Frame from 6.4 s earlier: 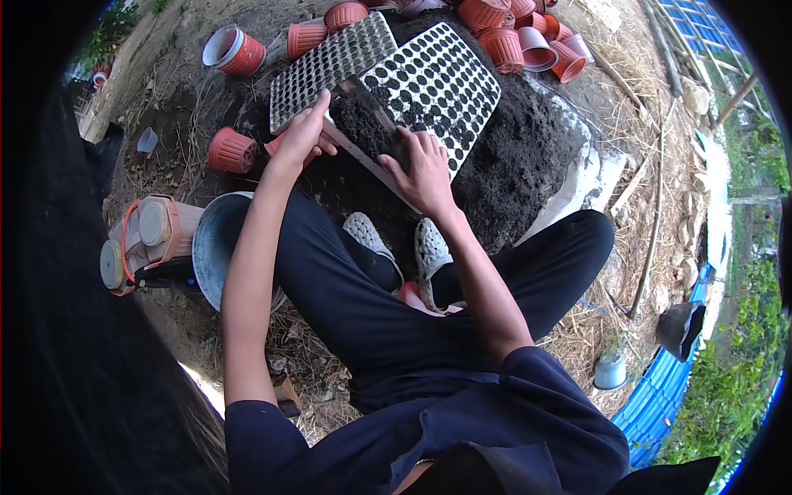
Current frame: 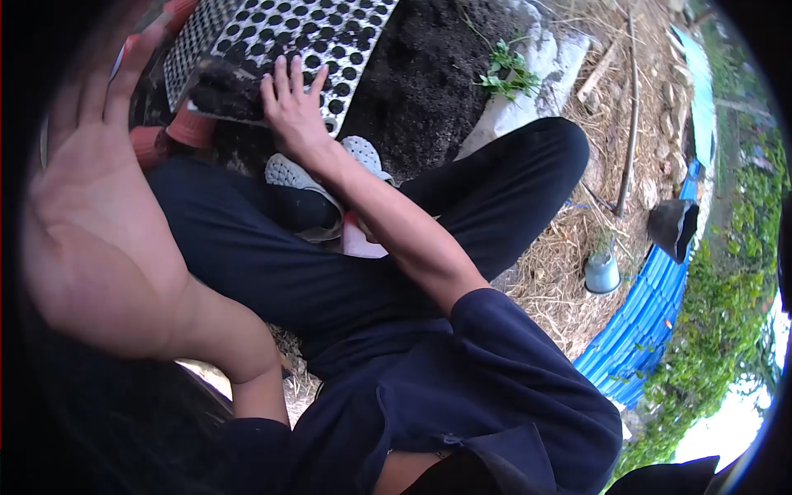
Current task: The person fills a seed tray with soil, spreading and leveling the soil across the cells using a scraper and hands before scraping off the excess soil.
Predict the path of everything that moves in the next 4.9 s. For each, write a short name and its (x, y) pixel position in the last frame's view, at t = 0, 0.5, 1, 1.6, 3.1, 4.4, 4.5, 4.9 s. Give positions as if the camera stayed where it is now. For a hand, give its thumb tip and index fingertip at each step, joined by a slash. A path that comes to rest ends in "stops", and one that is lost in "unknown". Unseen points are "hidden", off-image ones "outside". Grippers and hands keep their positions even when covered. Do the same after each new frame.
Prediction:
white seed tray: (295, 43) (295, 43) (295, 43) (295, 43) (295, 43) (311, 27) stops
flat bamboo scraper: (235, 72) hidden hidden hidden hidden (245, 65) (246, 62) (261, 48)

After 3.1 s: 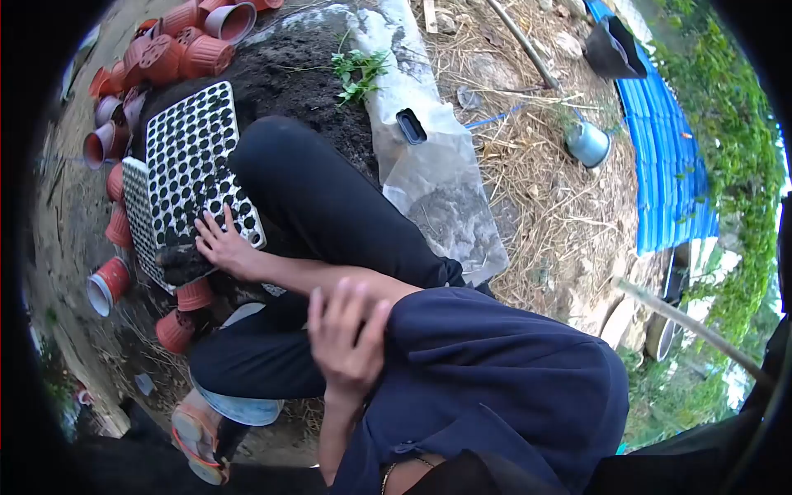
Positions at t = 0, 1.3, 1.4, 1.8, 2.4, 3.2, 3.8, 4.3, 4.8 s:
flat bamboo scraper: hidden (176, 252) (175, 251) (175, 237) (249, 135) (185, 185) (211, 160) (252, 120) (252, 111)
left hand: (364, 323)/(359, 296) (156, 276)/(167, 272) (157, 276)/(167, 272) (159, 276)/(169, 272) (155, 277)/(163, 265) (156, 274)/(158, 264) (149, 282)/(153, 275) stops
right hand: (217, 257)/(198, 235) (216, 255)/(203, 227) (217, 245)/(211, 227) (213, 229)/(211, 220) (263, 145)/(271, 143) (222, 189)/(227, 179) (240, 171)/(247, 162) (258, 116)/(267, 123) (257, 114)/(267, 93)

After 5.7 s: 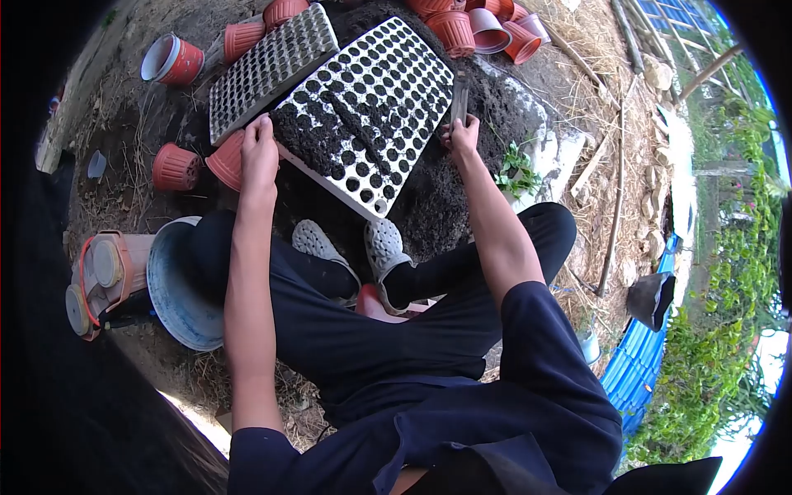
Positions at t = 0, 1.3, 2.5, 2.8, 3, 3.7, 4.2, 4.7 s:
flat bamboo scraper: (459, 105) (422, 126) (336, 122) (332, 135) (343, 143) (380, 174) (382, 156) (340, 133)
right hand: (456, 117)/(461, 115) (422, 155)/(428, 147) (343, 175)/(352, 158) (363, 184)/(369, 165) (383, 182)/(390, 172) (421, 209)/(425, 200) (424, 194)/(428, 185) (369, 180)/(377, 170)

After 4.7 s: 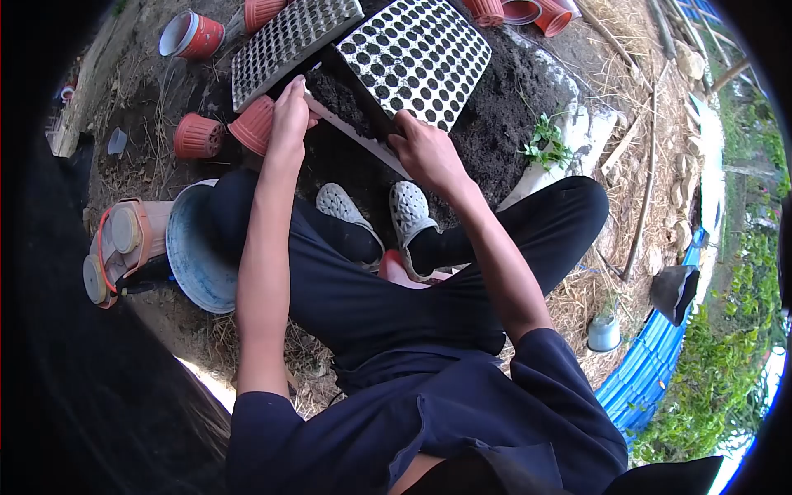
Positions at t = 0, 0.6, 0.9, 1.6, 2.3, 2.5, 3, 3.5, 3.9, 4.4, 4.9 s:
flat bamboo scraper: (363, 90) (359, 83) (372, 91) (391, 94) (389, 94) (392, 95) (399, 97) (400, 101) (394, 97) (403, 101) (399, 108)
left hand: (299, 81)/(306, 77) (316, 81)/(302, 79) (321, 79)/(304, 78) (325, 82)/(307, 83) (319, 75)/(305, 83) (321, 76)/(304, 83) (356, 90)/(298, 81) (324, 86)/(304, 84) (325, 76)/(310, 86) (332, 91)/(317, 92) (341, 101)/(322, 84)
right hand: (393, 138)/(401, 128) (395, 131)/(403, 121) (405, 138)/(414, 131) (414, 143)/(423, 135) (412, 141)/(421, 134) (414, 142)/(423, 136) (418, 145)/(428, 139) (419, 148)/(429, 142) (415, 147)/(426, 139) (421, 150)/(431, 144) (414, 165)/(424, 158)

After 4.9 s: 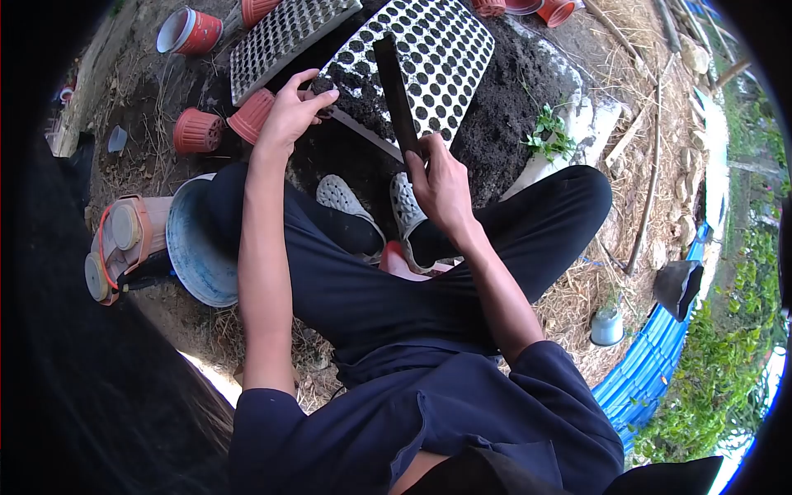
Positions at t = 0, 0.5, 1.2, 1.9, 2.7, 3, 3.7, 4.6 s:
flat bamboo scraper: (397, 98) (355, 95) (350, 79) (359, 89) (474, 97) (449, 95) (416, 100) (420, 104)
left hand: (338, 92)/(319, 75) (300, 54)/(305, 71) (294, 74)/(301, 80) (312, 70)/(307, 78) (314, 67)/(306, 72) (326, 72)/(307, 67) (319, 68)/(312, 64) (316, 58)/(311, 52)
right hand: (413, 156)/(423, 148) (372, 159)/(380, 153) (371, 150)/(377, 145) (374, 157)/(381, 151) (474, 121)/(483, 121) (455, 127)/(462, 124) (442, 145)/(450, 134) (451, 150)/(457, 138)

